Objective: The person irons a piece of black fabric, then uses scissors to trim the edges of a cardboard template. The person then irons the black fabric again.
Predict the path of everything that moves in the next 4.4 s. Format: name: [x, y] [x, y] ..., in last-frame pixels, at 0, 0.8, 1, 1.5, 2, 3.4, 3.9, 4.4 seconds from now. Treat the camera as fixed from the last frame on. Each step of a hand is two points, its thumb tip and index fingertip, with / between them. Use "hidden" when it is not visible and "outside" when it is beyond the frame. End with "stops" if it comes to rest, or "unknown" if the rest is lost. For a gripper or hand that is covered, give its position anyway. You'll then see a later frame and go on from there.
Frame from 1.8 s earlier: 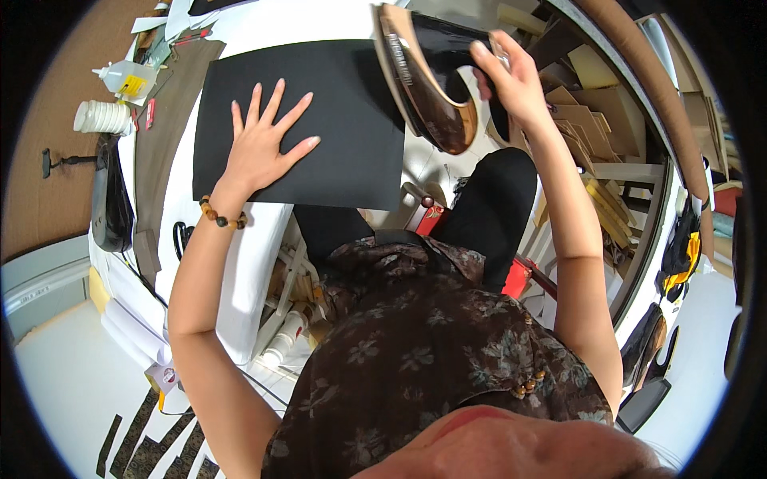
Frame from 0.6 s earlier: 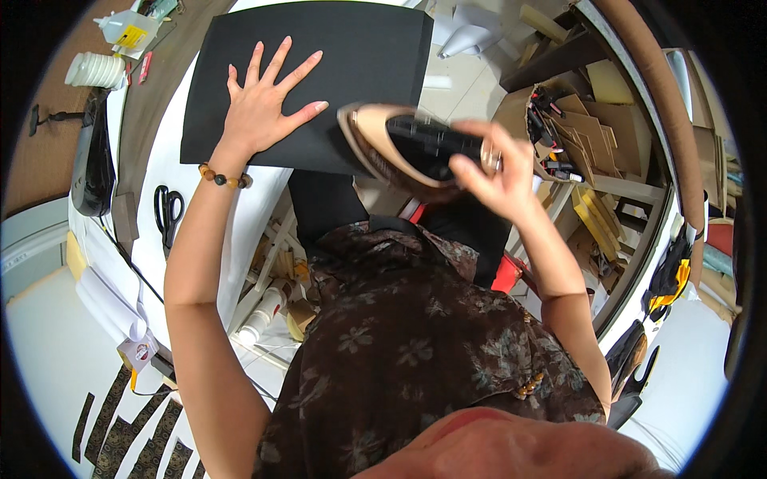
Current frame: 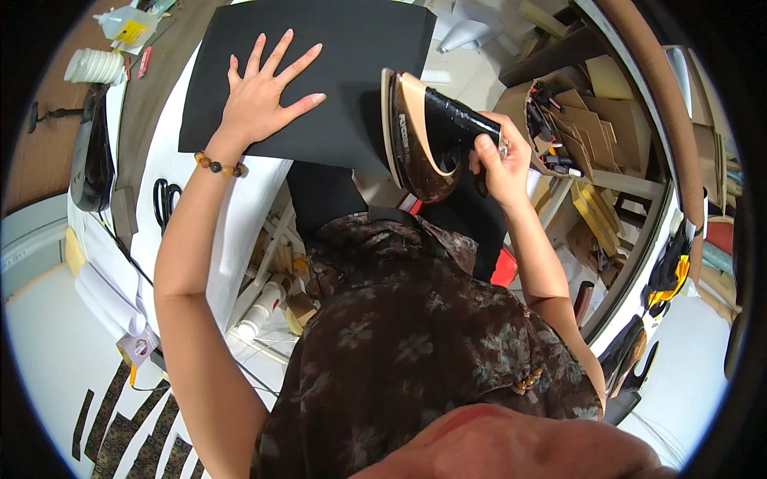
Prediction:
black and copper iron: [429, 134] [425, 145] [438, 146] [441, 82] [449, 64] [434, 124] [412, 159] [427, 158]
right hand: [477, 136]/[474, 121] [480, 119]/[461, 142] [492, 124]/[476, 137] [496, 64]/[478, 80] [500, 44]/[483, 59] [487, 92]/[474, 106] [466, 118]/[450, 130] [489, 129]/[471, 142]

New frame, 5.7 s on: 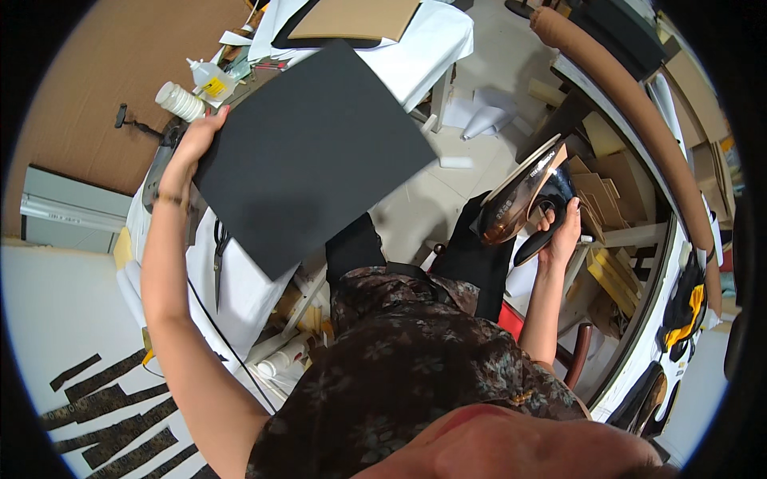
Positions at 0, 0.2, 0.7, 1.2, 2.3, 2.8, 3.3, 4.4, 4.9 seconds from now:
black and copper iron: [527, 194] [521, 197] [486, 186] [427, 127] [449, 145] [458, 141] [433, 126] [492, 170] [429, 120]
cardboard panel covered in black fabric: [312, 156] [314, 174] [341, 176] [337, 178] [335, 176] [335, 175] [332, 169] [335, 140] [337, 145]
left hand: [232, 114]/[239, 128] [286, 97]/[275, 114] [337, 112]/[328, 93] [370, 142]/[372, 111] [373, 141]/[376, 110] [338, 170]/[340, 139] [346, 166]/[340, 136] [331, 176]/[337, 174] [340, 134]/[336, 115]
right hand: [576, 198]/[564, 203] [568, 199]/[557, 207] [531, 173]/[524, 184] [433, 92]/[445, 98] [478, 115]/[478, 132] [491, 110]/[494, 130] [441, 102]/[456, 103] [521, 154]/[520, 154] [434, 92]/[447, 89]

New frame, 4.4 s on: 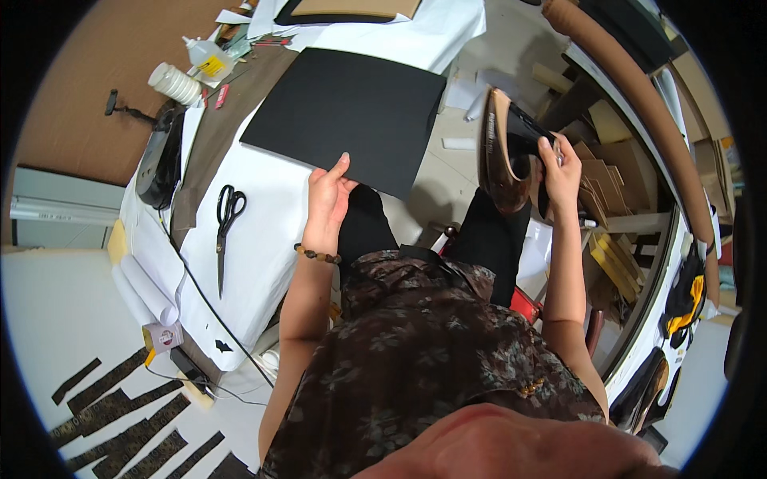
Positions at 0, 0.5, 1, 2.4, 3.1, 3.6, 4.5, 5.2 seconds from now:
black and copper iron: [509, 152] [448, 99] [414, 144] [442, 158] [470, 172] [446, 175] [442, 186] [461, 147]
cardboard panel covered in black fabric: [348, 117] [350, 122] hidden [353, 126] stops
left hand: [343, 154]/[349, 152] [354, 110]/[349, 91] unknown
right hand: [539, 138]/[537, 138] [455, 71]/[466, 69] [431, 141]/[443, 124] [486, 156]/[484, 150] [515, 171]/[502, 169] [492, 175]/[477, 180] [492, 174]/[476, 188] [510, 128]/[496, 142]

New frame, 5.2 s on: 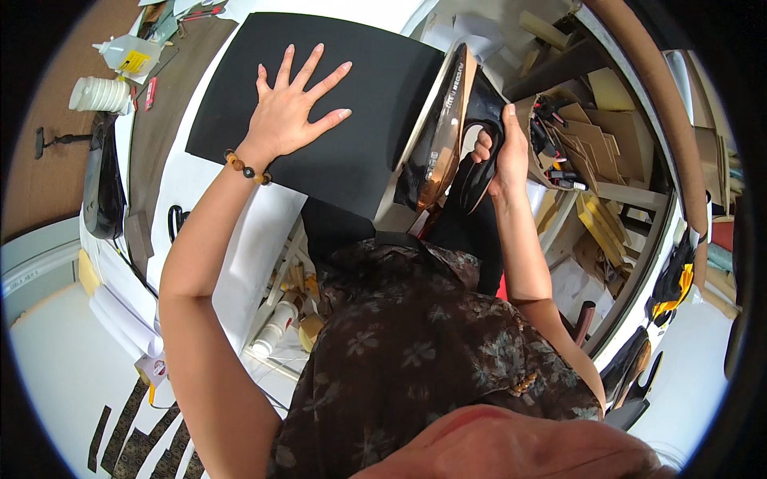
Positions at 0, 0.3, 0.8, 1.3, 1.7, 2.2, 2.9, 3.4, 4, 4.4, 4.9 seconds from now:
black and copper iron: [449, 129] [442, 138] [442, 137] [413, 206] [488, 27] [167, 103] [81, 189] [49, 310] stops
cardboard panel covered in black fabric: [315, 108] [315, 107] [316, 107] [314, 104] [302, 105] [112, 400] [161, 392] [133, 382] [181, 443] [162, 440] [174, 444]
right hand: [512, 107]/[492, 121] [500, 113]/[483, 129] [493, 106]/[478, 122] [462, 170]/[448, 187] [556, 50]/[565, 31] unknown

